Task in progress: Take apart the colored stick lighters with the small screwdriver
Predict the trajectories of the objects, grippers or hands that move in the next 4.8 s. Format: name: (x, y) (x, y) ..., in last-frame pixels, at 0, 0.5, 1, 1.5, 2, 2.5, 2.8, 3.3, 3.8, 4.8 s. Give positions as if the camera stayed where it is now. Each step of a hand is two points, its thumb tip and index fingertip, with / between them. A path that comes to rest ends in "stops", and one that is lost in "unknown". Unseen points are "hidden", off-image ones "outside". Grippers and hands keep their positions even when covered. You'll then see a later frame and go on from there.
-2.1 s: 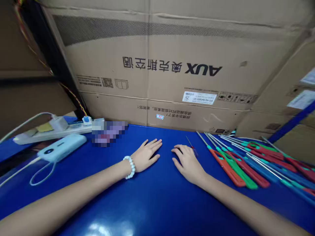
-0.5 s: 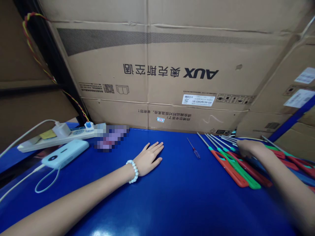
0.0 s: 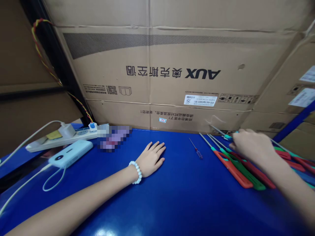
blue stick lighter: hidden (180, 155) (172, 161) (174, 165) (177, 164) (180, 156) (182, 154) (175, 167) (178, 169) (175, 169)
left hand: (164, 158)/(167, 148) (165, 159)/(172, 149) (168, 159)/(166, 160) (171, 164)/(165, 162) (174, 163)/(166, 161) (163, 150)/(158, 149) (160, 149)/(156, 147) (171, 171)/(171, 166) (170, 173)/(175, 168) (171, 173)/(169, 171)

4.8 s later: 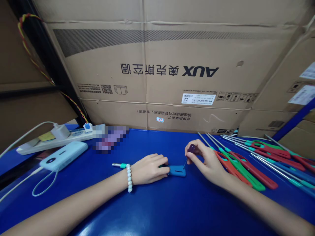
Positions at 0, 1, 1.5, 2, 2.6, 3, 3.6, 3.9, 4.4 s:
right hand: (187, 153)/(188, 153) (187, 151)/(190, 148) (193, 141)/(190, 142) (192, 142)/(187, 147) (192, 141)/(187, 149) (190, 144)/(188, 149) (188, 154)/(188, 155) (192, 145)/(183, 151) (194, 142)/(189, 153)

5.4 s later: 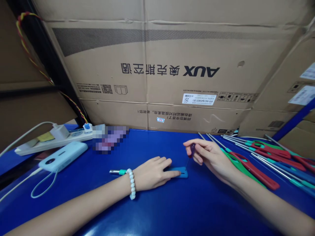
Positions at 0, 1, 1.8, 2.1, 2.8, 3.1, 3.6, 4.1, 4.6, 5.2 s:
right hand: (193, 145)/(186, 146) (199, 139)/(193, 142) (194, 147)/(189, 149) (196, 165)/(193, 162) (183, 165)/(184, 170) (183, 164)/(185, 170) (183, 166)/(184, 171) (184, 166)/(184, 171) (184, 164)/(185, 169) (191, 152)/(187, 153)

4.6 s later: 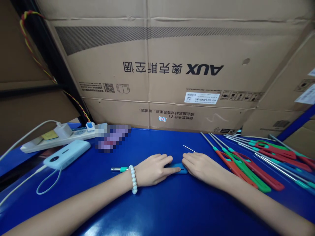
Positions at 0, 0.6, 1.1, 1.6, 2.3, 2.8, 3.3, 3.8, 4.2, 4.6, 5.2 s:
blue stick lighter: (176, 167) (175, 166) (174, 166) (175, 167) (171, 162) (172, 161) (172, 160) (173, 160) (172, 160) (172, 161) (170, 163)
small red-handled screwdriver: (192, 150) (190, 146) (197, 149) (203, 153) stops
left hand: (170, 173)/(180, 169) (170, 173)/(180, 169) (169, 173)/(181, 169) (170, 173)/(181, 170) (167, 157)/(166, 163) (168, 161)/(166, 164) (167, 161)/(165, 162) (167, 161)/(165, 163) (169, 161)/(165, 163) (168, 164)/(165, 162) (169, 169)/(164, 160)
right hand: (186, 163)/(187, 168) (193, 151)/(189, 152) (197, 144)/(195, 148) (187, 153)/(187, 156) (179, 164)/(179, 163) (180, 163)/(179, 162) (180, 164)/(179, 162) (180, 163)/(179, 162) (179, 164)/(179, 162) (179, 164)/(179, 162) (179, 167)/(178, 161)

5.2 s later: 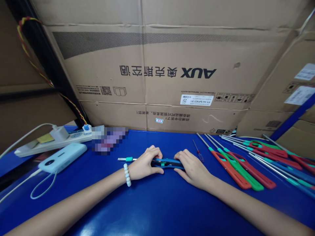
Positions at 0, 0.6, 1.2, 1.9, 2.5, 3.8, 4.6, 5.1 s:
blue stick lighter: (166, 165) (165, 167) (165, 167) (166, 167) (164, 160) (161, 160) stops
blue lighter casing half: (170, 161) (166, 154) (172, 157) (171, 153) stops
green lighter trigger: hidden (163, 167) (163, 167) (163, 167) (161, 158) (162, 173) stops
left hand: (165, 170)/(160, 162) (158, 153)/(163, 151) (163, 163)/(171, 160) (163, 165)/(165, 164) (160, 156)/(163, 159) (162, 163)/(164, 158) (164, 168)/(164, 158) (162, 162)/(165, 156)
right hand: (175, 168)/(174, 162) (183, 153)/(181, 155) (183, 152)/(182, 156) (175, 171)/(173, 164) (176, 165)/(175, 161) (176, 164)/(175, 159) (178, 161)/(175, 162) (177, 161)/(176, 161)

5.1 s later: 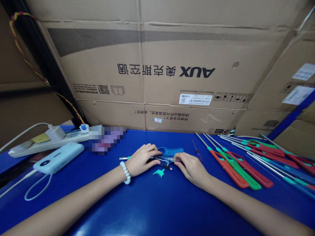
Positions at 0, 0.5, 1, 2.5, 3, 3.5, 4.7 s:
blue stick lighter: (158, 159) (158, 156) (158, 157) (165, 169) (166, 170) (167, 171) (162, 166)
clear lighter fuel tank: (175, 159) (178, 158) (178, 158) (178, 167) (178, 168) (180, 168) (174, 166)
left hand: (161, 162)/(163, 156) (156, 154)/(159, 157) (158, 157)/(162, 159) (168, 170)/(168, 171) (168, 170)/(168, 173) (166, 172)/(167, 180) (164, 164)/(163, 164)
right hand: (176, 161)/(174, 161) (177, 159)/(176, 159) (177, 159)/(175, 159) (169, 168)/(171, 170) (171, 168)/(172, 173) (166, 170)/(175, 174) (172, 168)/(171, 166)

